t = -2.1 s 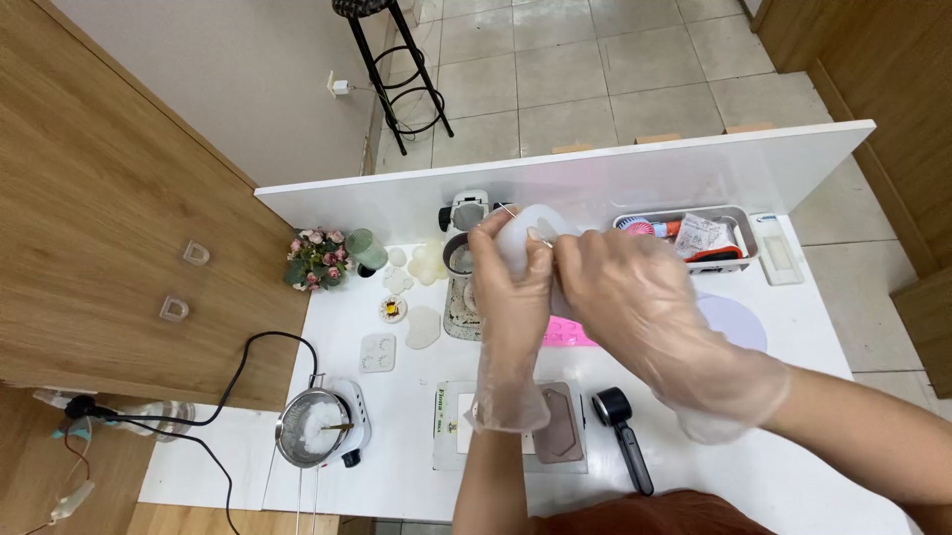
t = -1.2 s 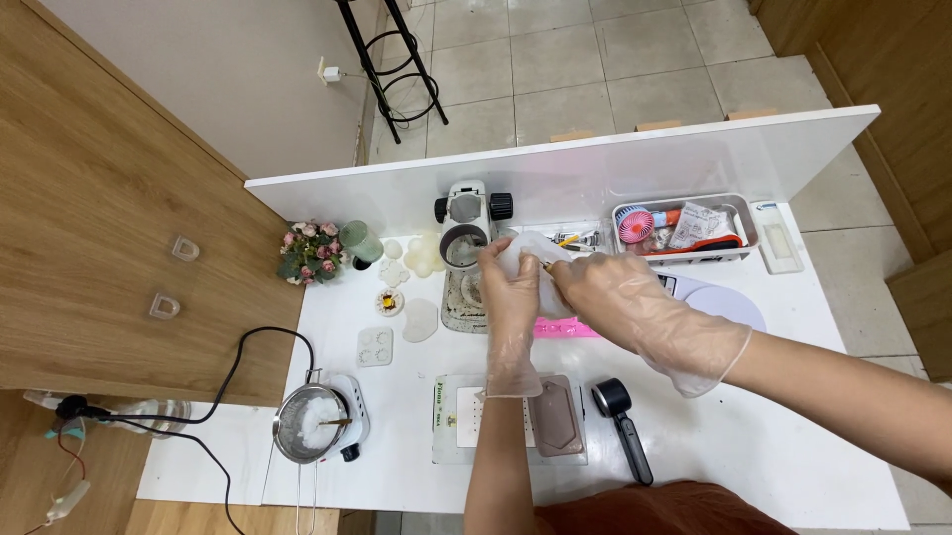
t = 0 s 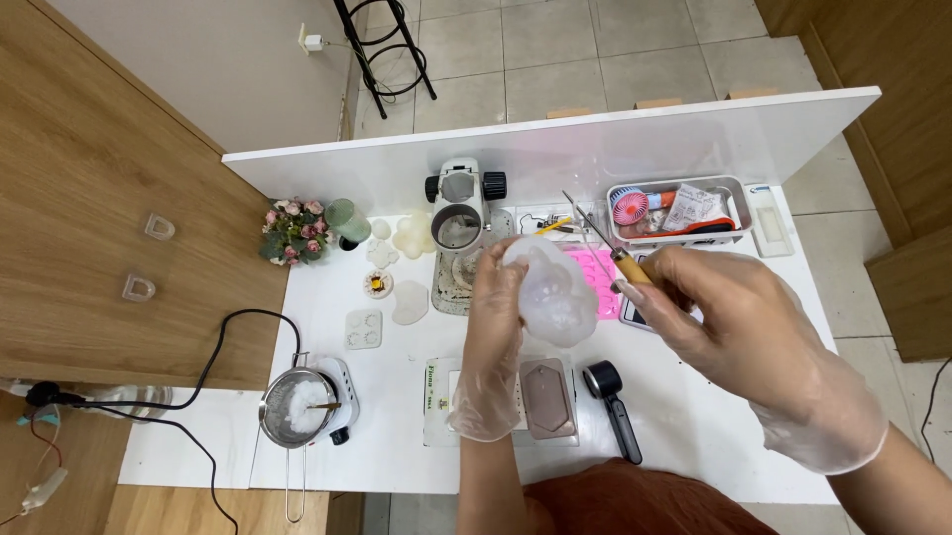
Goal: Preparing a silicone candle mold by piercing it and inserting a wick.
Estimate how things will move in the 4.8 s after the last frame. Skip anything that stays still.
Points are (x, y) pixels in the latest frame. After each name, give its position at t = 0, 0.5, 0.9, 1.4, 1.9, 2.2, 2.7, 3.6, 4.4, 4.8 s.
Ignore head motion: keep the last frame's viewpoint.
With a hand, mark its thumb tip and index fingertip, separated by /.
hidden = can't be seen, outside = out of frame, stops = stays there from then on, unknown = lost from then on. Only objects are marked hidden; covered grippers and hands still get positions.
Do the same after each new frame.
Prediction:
translucent white silicone mold: (552, 291) (504, 361) (471, 358) (487, 362) (477, 346) stops
wooden-handled awl: (623, 260) (654, 286) (711, 281) (684, 271) (607, 301) (592, 303) (606, 353) hidden (635, 320) (635, 320)
candle wick with metal tab: (586, 238) (704, 268) (718, 253) (661, 272) (581, 279) (570, 299) (489, 278) (618, 298) (631, 303) (624, 298)
left hand: (521, 261)/(521, 243) (485, 341)/(488, 332) (448, 340)/(447, 334) (475, 340)/(472, 335) (480, 320)/(481, 277) (556, 281)/(552, 265) (452, 252)/(466, 247) (609, 308)/(612, 289) (628, 315)/(608, 279) (629, 310)/(612, 284)
right hand: (632, 296)/(649, 288) (645, 306)/(702, 287) (681, 285)/(733, 294) (695, 299)/(679, 313) (613, 333)/(624, 325) (597, 328)/(619, 323) (612, 373)/(616, 371) (616, 339)/(626, 324) (647, 298)/(643, 280) (633, 304)/(634, 295)

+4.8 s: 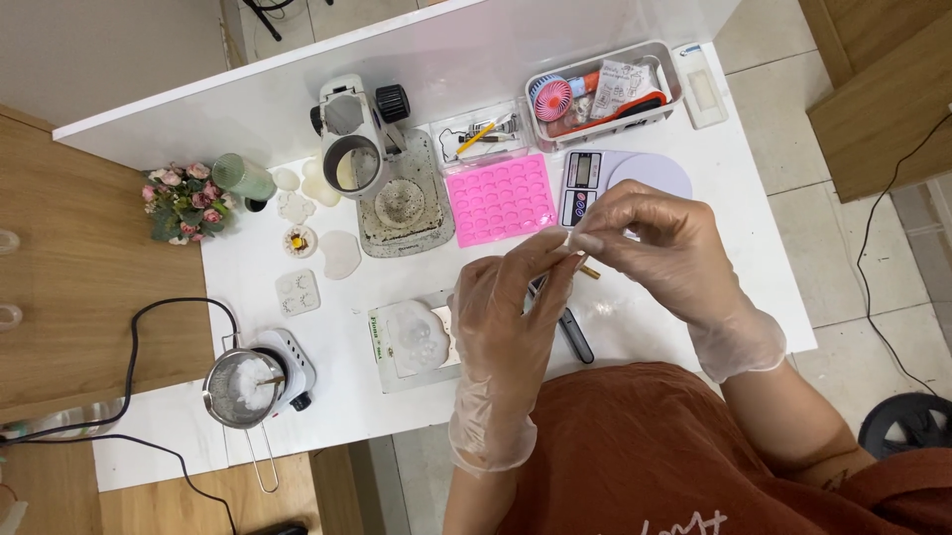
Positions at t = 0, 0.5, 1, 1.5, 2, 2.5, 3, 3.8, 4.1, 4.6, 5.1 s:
translucent white silicone mold: (414, 336) (414, 336) (414, 336) (414, 336) (414, 336) (414, 336) (414, 336) (441, 328) (433, 329) (429, 314) (408, 280)
candle wick with metal tab: (571, 247) (580, 248) (588, 315) (569, 340) (585, 301) (569, 292) (568, 292) (623, 263) (656, 274) (646, 274) (603, 260)
left hand: (577, 261)/(555, 236) (575, 259)/(571, 245) (593, 288)/(594, 273) (574, 292)/(598, 298) (585, 303)/(598, 313) (560, 282)/(587, 303) (557, 276)/(584, 290) (485, 362)/(414, 303) (464, 341)/(394, 298) (439, 304)/(431, 275) (374, 267)/(385, 262)
right hand: (583, 247)/(583, 239) (591, 226)/(589, 227) (632, 256)/(590, 251) (604, 283)/(574, 281) (601, 262)/(606, 279) (610, 212)/(580, 255) (576, 234)/(573, 253) (636, 222)/(633, 240) (636, 226)/(629, 234) (622, 254)/(610, 258) (608, 268)/(595, 271)

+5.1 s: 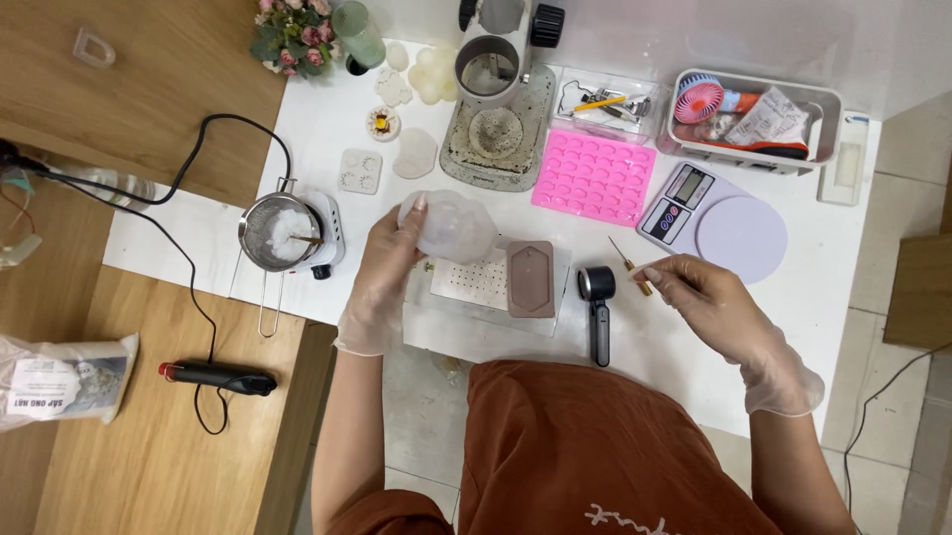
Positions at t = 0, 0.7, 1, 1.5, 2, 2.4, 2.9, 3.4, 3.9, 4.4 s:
translucent white silicone mold: (451, 227) (282, 212) (261, 215) (231, 226) (256, 210) (254, 205) (458, 201) (712, 182) (742, 183) (818, 170)
candle wick with metal tab: (652, 267) (644, 259) (646, 254) (636, 243) (634, 253) (632, 248) (668, 247) (744, 184) (763, 182) (779, 164)
left hand: (420, 203)/(428, 202) (296, 241)/(267, 192) (286, 242)/(242, 204) (256, 232)/(197, 210) (270, 235)/(228, 200) (274, 227)/(228, 196) (424, 204)/(404, 160) (629, 138)/(642, 90) (641, 139)/(640, 168) (675, 156)/(672, 170)
right hand: (655, 277)/(638, 276) (646, 264)/(636, 267) (654, 261)/(643, 262) (639, 250)/(629, 254) (644, 259)/(629, 259) (641, 252)/(624, 254) (638, 254)/(627, 244) (745, 210)/(786, 182) (770, 204)/(823, 186) (796, 182)/(843, 158)

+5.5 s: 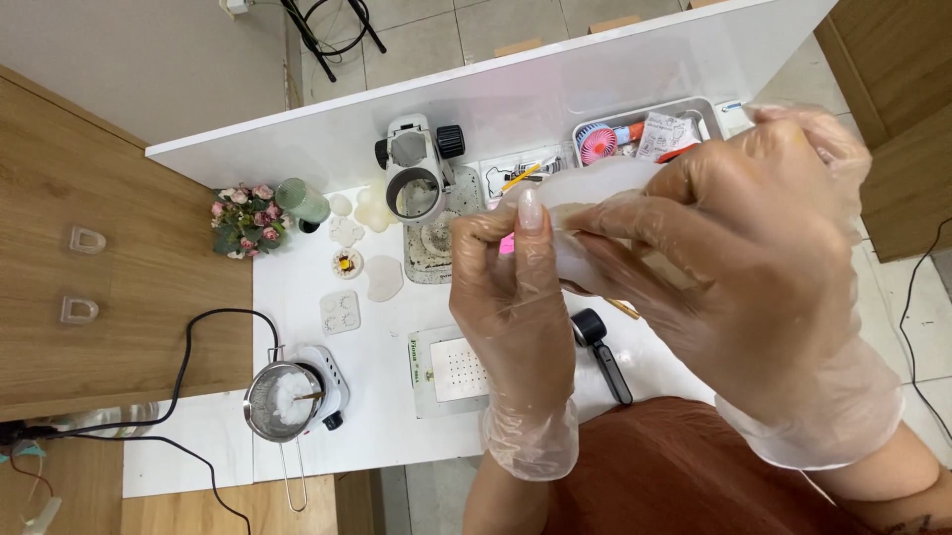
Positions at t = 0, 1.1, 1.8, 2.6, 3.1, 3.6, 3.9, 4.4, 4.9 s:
translucent white silicone mold: (602, 220) (600, 230) (603, 235) (616, 242) (611, 246) (615, 268) (615, 268) (602, 274) (597, 262)
candle wick with metal tab: (565, 227) (564, 231) (574, 229) (573, 234) (572, 226) (570, 229) (571, 230) (578, 238) (585, 239)
left hand: (532, 211)/(534, 217) (534, 224)/(534, 228) (535, 217)/(540, 223) (539, 216)/(541, 225) (537, 211)/(540, 228) (546, 211)/(549, 229) (551, 214)/(553, 230) (558, 223)/(554, 236) (548, 218)/(546, 222)
right hand: (573, 261)/(602, 213) (597, 238)/(605, 219) (604, 242)/(610, 211) (607, 262)/(597, 225) (603, 238)/(607, 217) (592, 252)/(611, 221) (589, 250)/(618, 228) (592, 256)/(613, 231) (606, 255)/(614, 222)

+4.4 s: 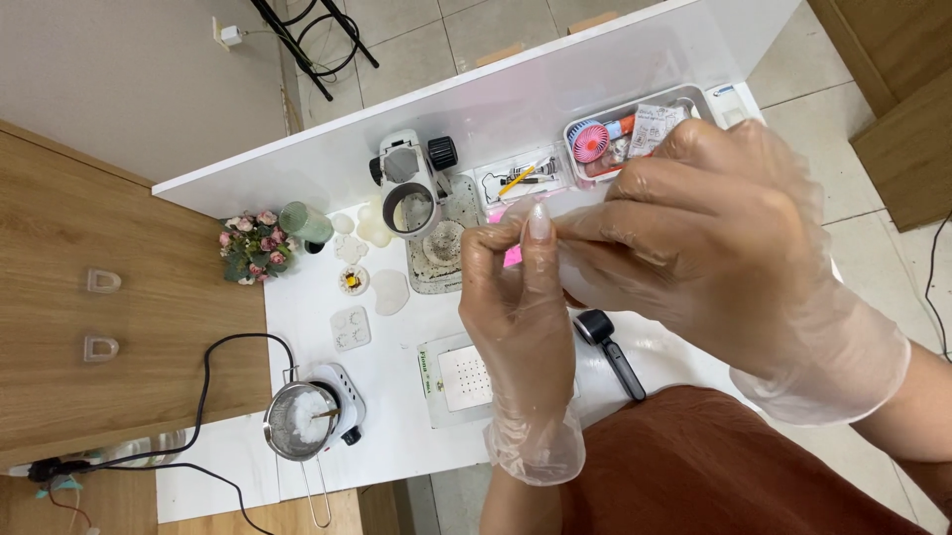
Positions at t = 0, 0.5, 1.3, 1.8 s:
translucent white silicone mold: (588, 270) (584, 259) (496, 467) (519, 488)
left hand: (539, 225)/(539, 237) (532, 220)/(532, 225) (453, 458)/(454, 471) (472, 474)/(477, 480)
right hand: (575, 254)/(590, 228) (588, 251)/(590, 219) (577, 154)/(553, 152) (632, 180)/(628, 169)

